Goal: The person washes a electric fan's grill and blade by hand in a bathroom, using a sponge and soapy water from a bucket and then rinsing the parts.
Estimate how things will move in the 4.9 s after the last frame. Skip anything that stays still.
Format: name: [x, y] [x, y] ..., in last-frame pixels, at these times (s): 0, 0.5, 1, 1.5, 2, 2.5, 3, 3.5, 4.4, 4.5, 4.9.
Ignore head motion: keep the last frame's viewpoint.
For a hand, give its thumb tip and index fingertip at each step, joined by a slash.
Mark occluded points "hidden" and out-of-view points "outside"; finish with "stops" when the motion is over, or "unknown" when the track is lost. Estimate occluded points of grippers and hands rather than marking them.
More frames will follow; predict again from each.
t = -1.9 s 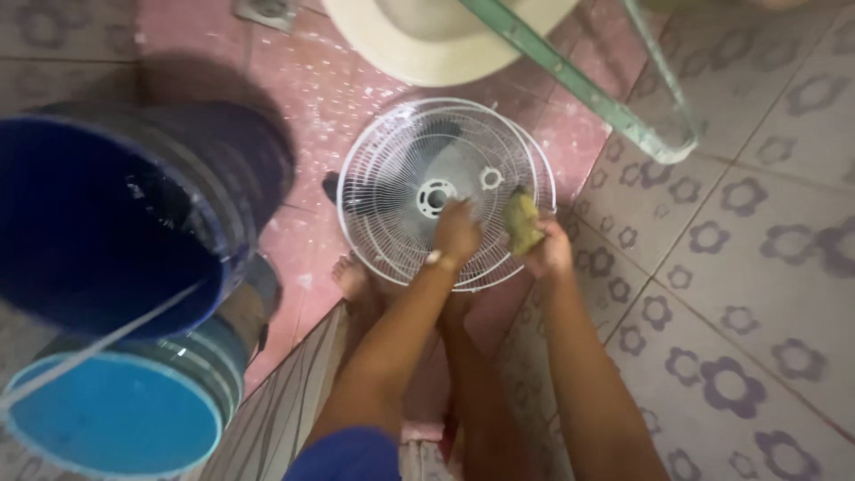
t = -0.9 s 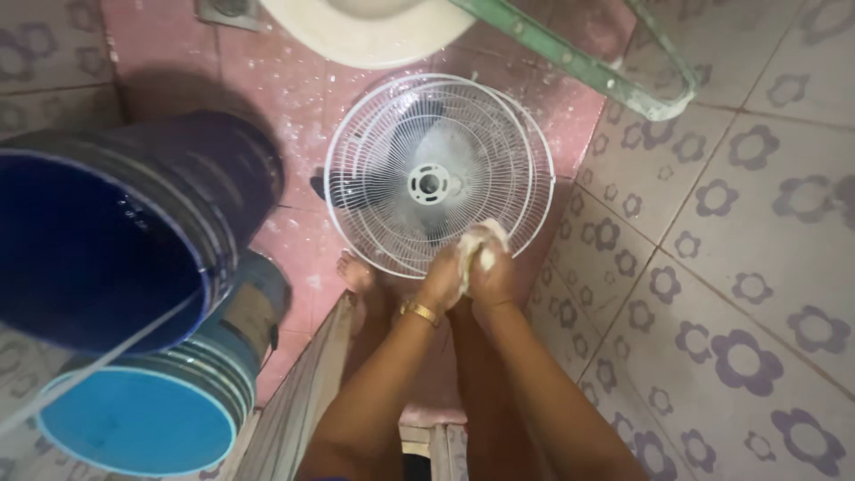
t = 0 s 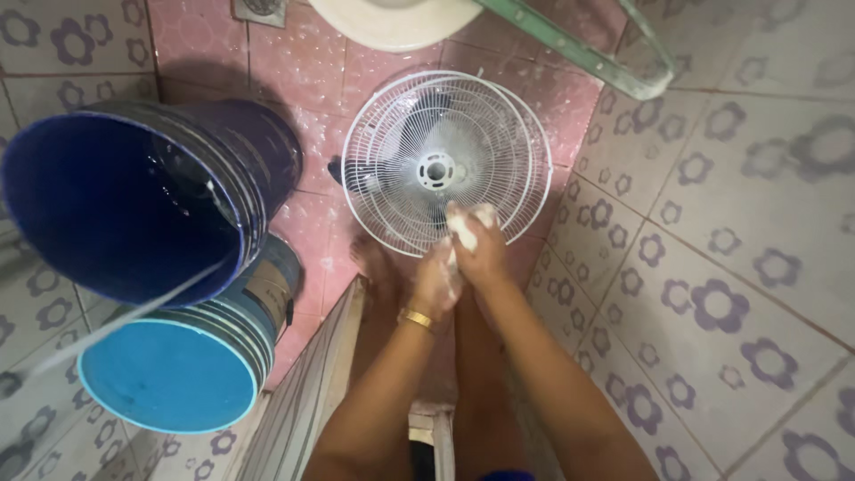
yellow soapy sponge: [468, 227] [503, 257] [539, 318] [531, 296] [541, 258] [492, 217] [551, 220] [558, 212] [566, 217] [509, 227] [509, 239]
white fan grill with open center hub: [436, 170] [436, 170] [436, 170] [436, 170] [447, 190] [470, 240] [486, 260] [499, 279] [503, 284] [500, 283] [470, 245]
left hand: [446, 243]/[458, 238] [475, 264]/[478, 263] [472, 308]/[473, 311] [403, 268]/[397, 270] [381, 241]/[373, 229] [391, 284]/[384, 262] [396, 309]/[394, 283] [419, 312]/[417, 286] [428, 322]/[428, 297] [428, 319]/[426, 295] [381, 312]/[370, 289]
right hand: [455, 233]/[458, 210] [484, 268]/[495, 242] [536, 323]/[543, 311] [525, 298]/[535, 290] [539, 269]/[536, 254] [474, 231]/[492, 217] [527, 227]/[537, 219] [526, 226]/[537, 216] [538, 227]/[569, 216] [495, 245]/[509, 231] [504, 252]/[509, 243]

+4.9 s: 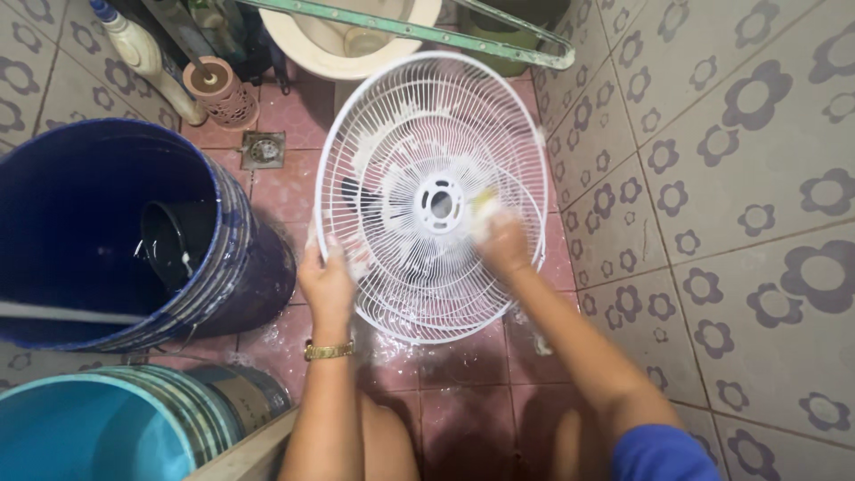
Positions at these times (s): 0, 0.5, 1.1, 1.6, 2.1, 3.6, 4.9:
yellow soapy sponge: [485, 211] [464, 218] [496, 86] [430, 259] [506, 227] [651, 180] [452, 217]
white fan grill with open center hub: [440, 203] [440, 185] [465, 210] [437, 176] [452, 180] [473, 194] [439, 230]
left hand: [335, 240]/[324, 217] [330, 238]/[329, 224] [346, 243]/[342, 220] [344, 231]/[344, 218] [346, 233]/[338, 215] [335, 204]/[352, 204] [398, 210]/[410, 212]
right hand: [484, 227]/[487, 220] [455, 230]/[463, 229] [507, 93]/[511, 81] [419, 269]/[421, 259] [534, 216]/[525, 223] [632, 175]/[625, 168] [440, 229]/[444, 208]

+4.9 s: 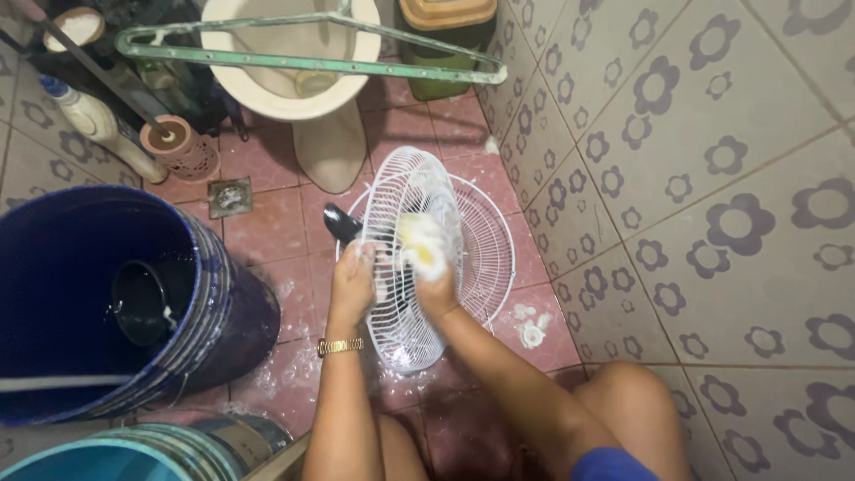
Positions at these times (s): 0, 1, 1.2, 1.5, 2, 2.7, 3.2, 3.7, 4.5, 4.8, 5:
yellow soapy sponge: [422, 244] [525, 212] [492, 188] [478, 186] [505, 223] [477, 273] [495, 267] [562, 249] [523, 245] [569, 221] [581, 190]
white fan grill with open center hub: [417, 258] [429, 270] [430, 260] [432, 264] [426, 237] [410, 223] [420, 235] [440, 256] [454, 285] [463, 291] [468, 282]
left hand: [370, 246]/[382, 246] [372, 265]/[389, 253] [376, 264]/[392, 252] [376, 270]/[392, 257] [355, 266]/[370, 248] [332, 265]/[345, 244] [342, 269]/[357, 247] [317, 265]/[328, 267] [378, 253]/[388, 276] [353, 263]/[369, 277] [349, 268]/[366, 269]
right hand: [414, 257]/[414, 237] [514, 210]/[519, 215] [481, 193]/[480, 186] [457, 193]/[461, 173] [497, 226]/[500, 217] [472, 264]/[471, 255] [490, 266]/[494, 260] [552, 242]/[546, 235] [515, 237]/[516, 228] [551, 215]/[550, 215] [552, 190]/[554, 195]

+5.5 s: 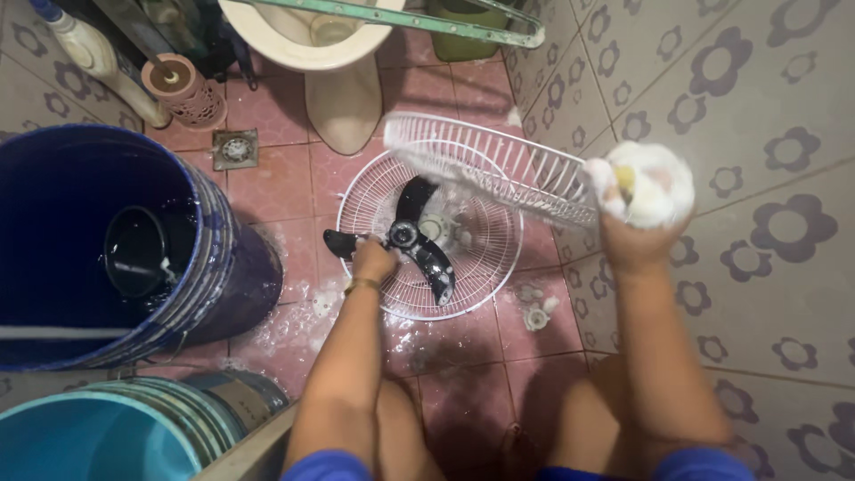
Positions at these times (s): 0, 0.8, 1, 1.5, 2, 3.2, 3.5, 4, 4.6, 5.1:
yellow soapy sponge: [639, 188] [526, 242] [482, 285] [473, 306] [432, 177] [535, 153] [475, 186] [525, 161] [536, 160] [487, 194]
white fan grill with open center hub: [494, 174] [482, 200] [463, 215] [462, 230] stops
white fan grill with solid center cap: [429, 230] [385, 259] [366, 262] stops
black three-bladed fan propeller: [403, 235] [403, 235] [335, 249] [327, 220] [395, 174] [446, 187] [445, 180] [442, 221] [468, 244] [464, 242]
left hand: [391, 253]/[378, 244] [333, 278]/[318, 276] [347, 251]/[324, 266] [336, 224]/[317, 227] [398, 192]/[387, 173] [427, 200]/[424, 187] [433, 196]/[431, 188] [422, 232]/[420, 204] [454, 248]/[447, 236] [453, 245]/[446, 235]
right hand: [592, 162]/[618, 164] [504, 227]/[517, 225] [463, 279]/[468, 275] [467, 309]/[470, 307] [417, 198]/[417, 167] [521, 145]/[518, 148] [472, 167]/[469, 167] [509, 168]/[508, 151] [526, 147]/[524, 144] [466, 204]/[468, 197]

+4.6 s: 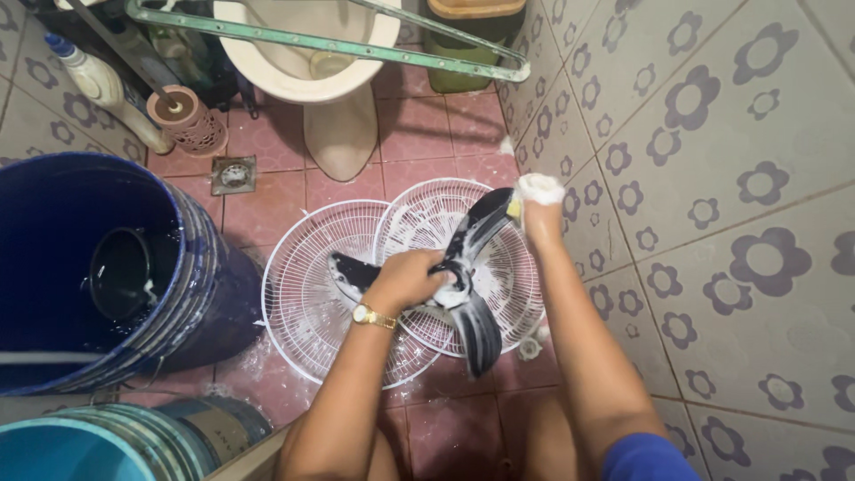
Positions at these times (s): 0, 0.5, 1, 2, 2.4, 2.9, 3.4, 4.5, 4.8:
yellow soapy sponge: [533, 194] [483, 227] [467, 234] [524, 218] [468, 235] [550, 216] [569, 194] [496, 219] [470, 235]
black three-bladed fan propeller: [450, 282] [445, 280] [438, 284] [405, 210] [457, 275] [462, 278] [465, 282] [437, 269] [447, 285]
left hand: [450, 279]/[443, 267] [448, 277]/[442, 267] [444, 278]/[436, 265] [416, 226]/[385, 212] [452, 282]/[432, 274] [449, 284]/[435, 274] [463, 289]/[454, 274] [418, 264]/[410, 270] [295, 330]/[286, 342]
right hand: [523, 181]/[521, 178] [462, 236]/[465, 229] [446, 245]/[448, 235] [509, 209]/[511, 206] [444, 257]/[447, 238] [529, 206]/[527, 205] [560, 185]/[550, 185] [503, 216]/[483, 206] [484, 234]/[457, 214]

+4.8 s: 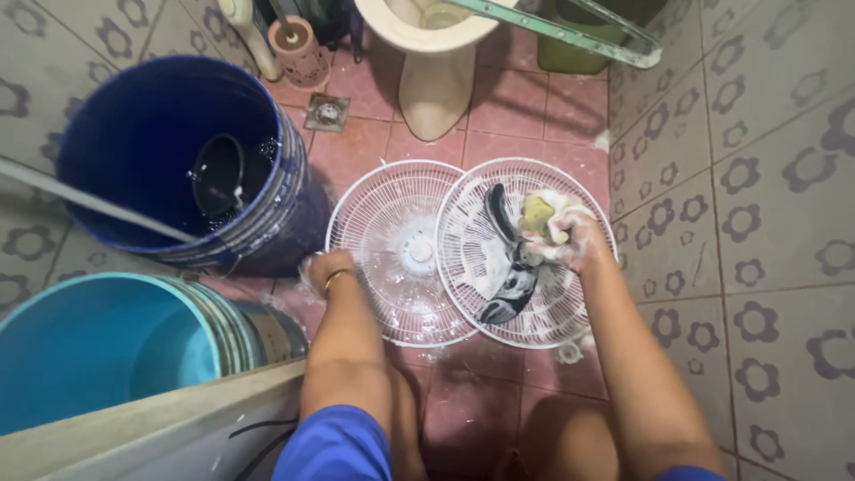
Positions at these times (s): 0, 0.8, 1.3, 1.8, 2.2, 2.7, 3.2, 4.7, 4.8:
yellow soapy sponge: [545, 219] [493, 208] [564, 143] [546, 173] [472, 224] [551, 200] [556, 212] [514, 246] [537, 231]
white fan grill with solid center cap: [415, 251] [409, 138] [518, 196] [530, 191] [549, 204] [545, 190] [508, 178] [467, 245] [467, 245]
left hand: [340, 254]/[327, 263] [352, 170]/[345, 130] [392, 179]/[392, 161] [425, 182]/[431, 159] [448, 193]/[454, 165] [436, 195]/[443, 176] [409, 176]/[409, 161] [491, 233]/[501, 241] [482, 221]/[496, 224]
right hand: [561, 222]/[537, 195] [514, 186]/[495, 194] [549, 147]/[553, 145] [545, 186]/[555, 168] [461, 228]/[466, 212] [524, 202]/[536, 194] [556, 201]/[553, 191] [505, 247]/[509, 241] [515, 228]/[518, 223]

